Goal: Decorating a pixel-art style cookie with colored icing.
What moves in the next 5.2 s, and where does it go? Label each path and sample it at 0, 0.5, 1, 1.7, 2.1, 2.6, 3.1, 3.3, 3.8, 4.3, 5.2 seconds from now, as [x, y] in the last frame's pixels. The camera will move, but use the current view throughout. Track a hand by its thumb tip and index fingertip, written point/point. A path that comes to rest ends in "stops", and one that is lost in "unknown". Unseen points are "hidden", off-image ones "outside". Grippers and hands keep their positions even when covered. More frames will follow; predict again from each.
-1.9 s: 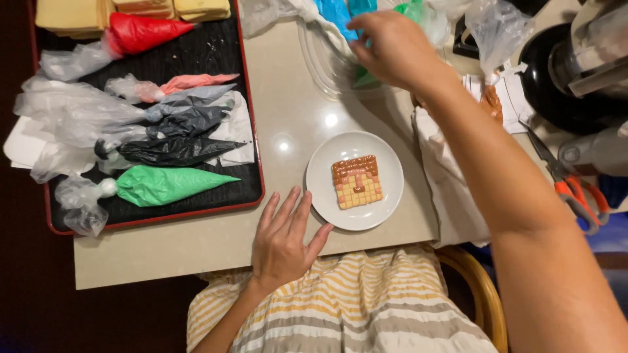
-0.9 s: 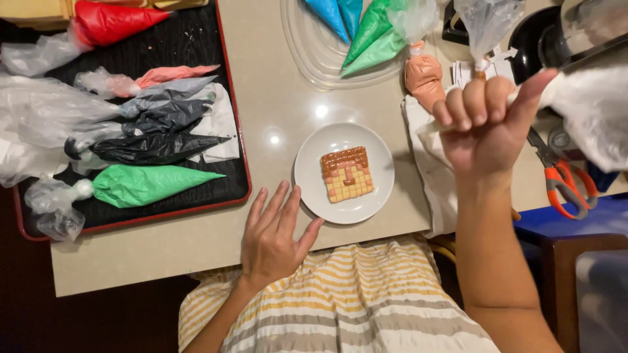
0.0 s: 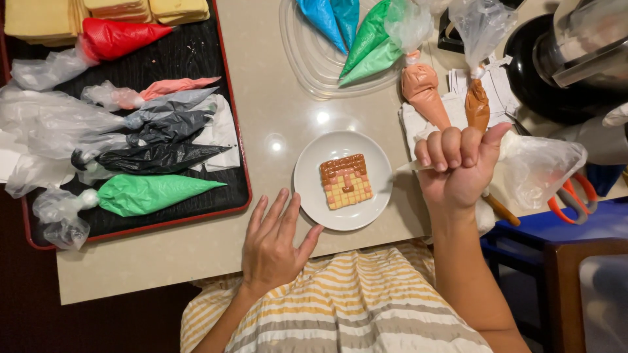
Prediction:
white icing piping bag: [502, 149] [492, 153] [510, 152] [503, 155] [497, 157] [469, 157] [475, 157] [473, 161] [462, 157] [460, 157] [456, 161]
right hand: [513, 128]/[468, 168] [502, 131]/[460, 173] [522, 131]/[479, 173] [514, 133]/[473, 176] [509, 132]/[469, 175] [468, 137]/[431, 179] [473, 140]/[436, 178] [469, 142]/[431, 182] [455, 138]/[423, 178] [450, 137]/[420, 178] [444, 140]/[418, 180]

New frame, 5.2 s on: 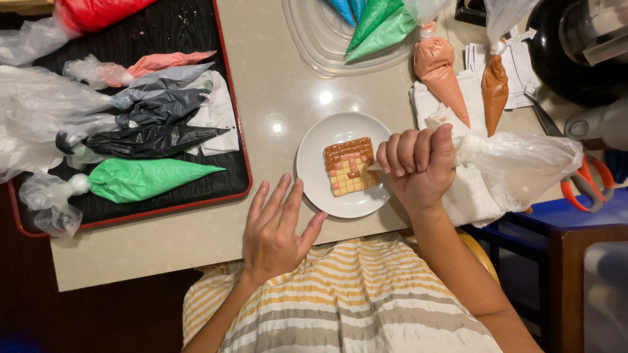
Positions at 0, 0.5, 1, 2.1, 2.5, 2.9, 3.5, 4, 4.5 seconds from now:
white icing piping bag: [467, 149] [473, 149] [476, 147] [464, 144] [458, 145] [455, 145] [450, 146] [444, 148] [442, 149]
right hand: [455, 126]/[425, 169] [459, 126]/[429, 167] [463, 124]/[431, 169] [450, 122]/[424, 165] [441, 122]/[418, 163] [435, 122]/[416, 164] [427, 124]/[411, 164] [420, 127]/[405, 167] [416, 127]/[402, 166]

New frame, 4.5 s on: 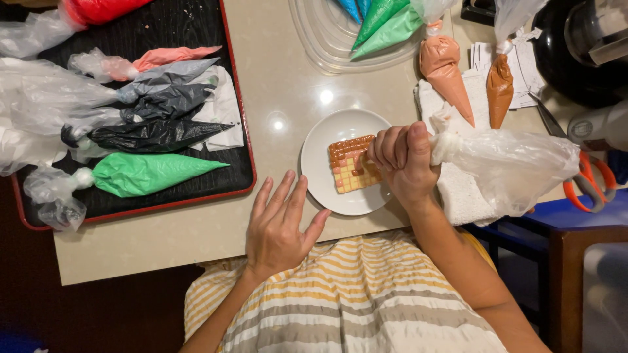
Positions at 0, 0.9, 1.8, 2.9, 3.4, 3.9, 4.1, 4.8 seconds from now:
white icing piping bag: [447, 147] [445, 150] [445, 148] [479, 151] [478, 148] [464, 140] [441, 143] [424, 142]
right hand: [422, 124]/[406, 163] [418, 129]/[404, 166] [418, 127]/[405, 164] [465, 126]/[432, 162] [462, 120]/[432, 162] [441, 114]/[421, 160] [414, 121]/[399, 163] [394, 123]/[384, 162]

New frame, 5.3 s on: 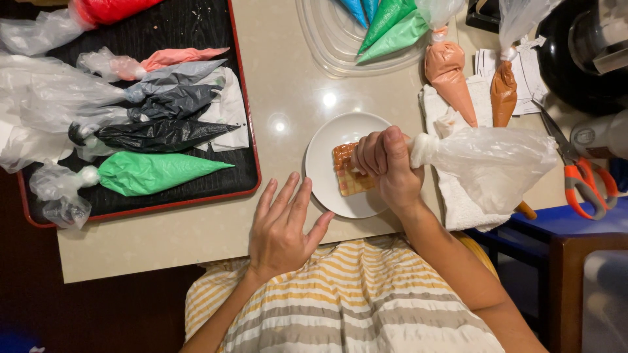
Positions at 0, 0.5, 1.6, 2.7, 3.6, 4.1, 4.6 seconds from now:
white icing piping bag: [428, 149] [425, 151] [425, 152] [615, 166] [558, 129] [478, 149] [470, 150]
right hand: [396, 132]/[386, 168] [394, 133]/[384, 170] [393, 134]/[384, 171] [585, 116]/[520, 167] [560, 106]/[507, 150] [464, 126]/[432, 165] [455, 127]/[427, 162]

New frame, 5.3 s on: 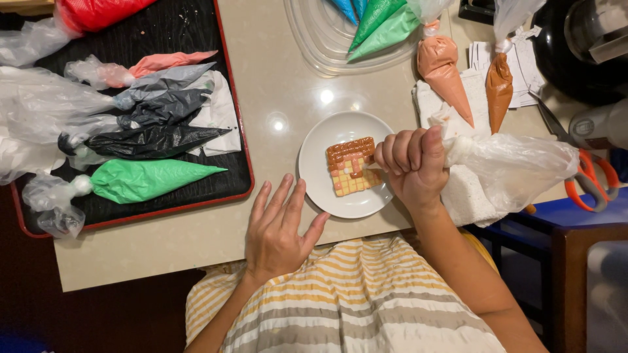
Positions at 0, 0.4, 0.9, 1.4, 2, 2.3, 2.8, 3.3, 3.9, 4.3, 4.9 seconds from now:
white icing piping bag: [458, 150] [459, 150] [562, 61] [475, 34] [416, 26] [383, 22] [318, 13] stops
wooden-handled scribe needle tool: [530, 208] [530, 208] [530, 208] [530, 208] [530, 208] [530, 208] [530, 208] [467, 228] [394, 251] [476, 209] [447, 144]
left hand: [324, 217]/[300, 182] [325, 218]/[301, 182] [324, 218]/[299, 183] [323, 218]/[299, 182] [323, 221]/[299, 185] [320, 223]/[296, 187] [318, 220]/[294, 184] [321, 220]/[291, 183] [353, 264]/[352, 246] [348, 260]/[341, 249] [314, 211]/[303, 192]
right hand: [440, 127]/[418, 163] [440, 128]/[418, 164] [625, 5]/[593, 35] [470, 60]/[493, 36] unknown

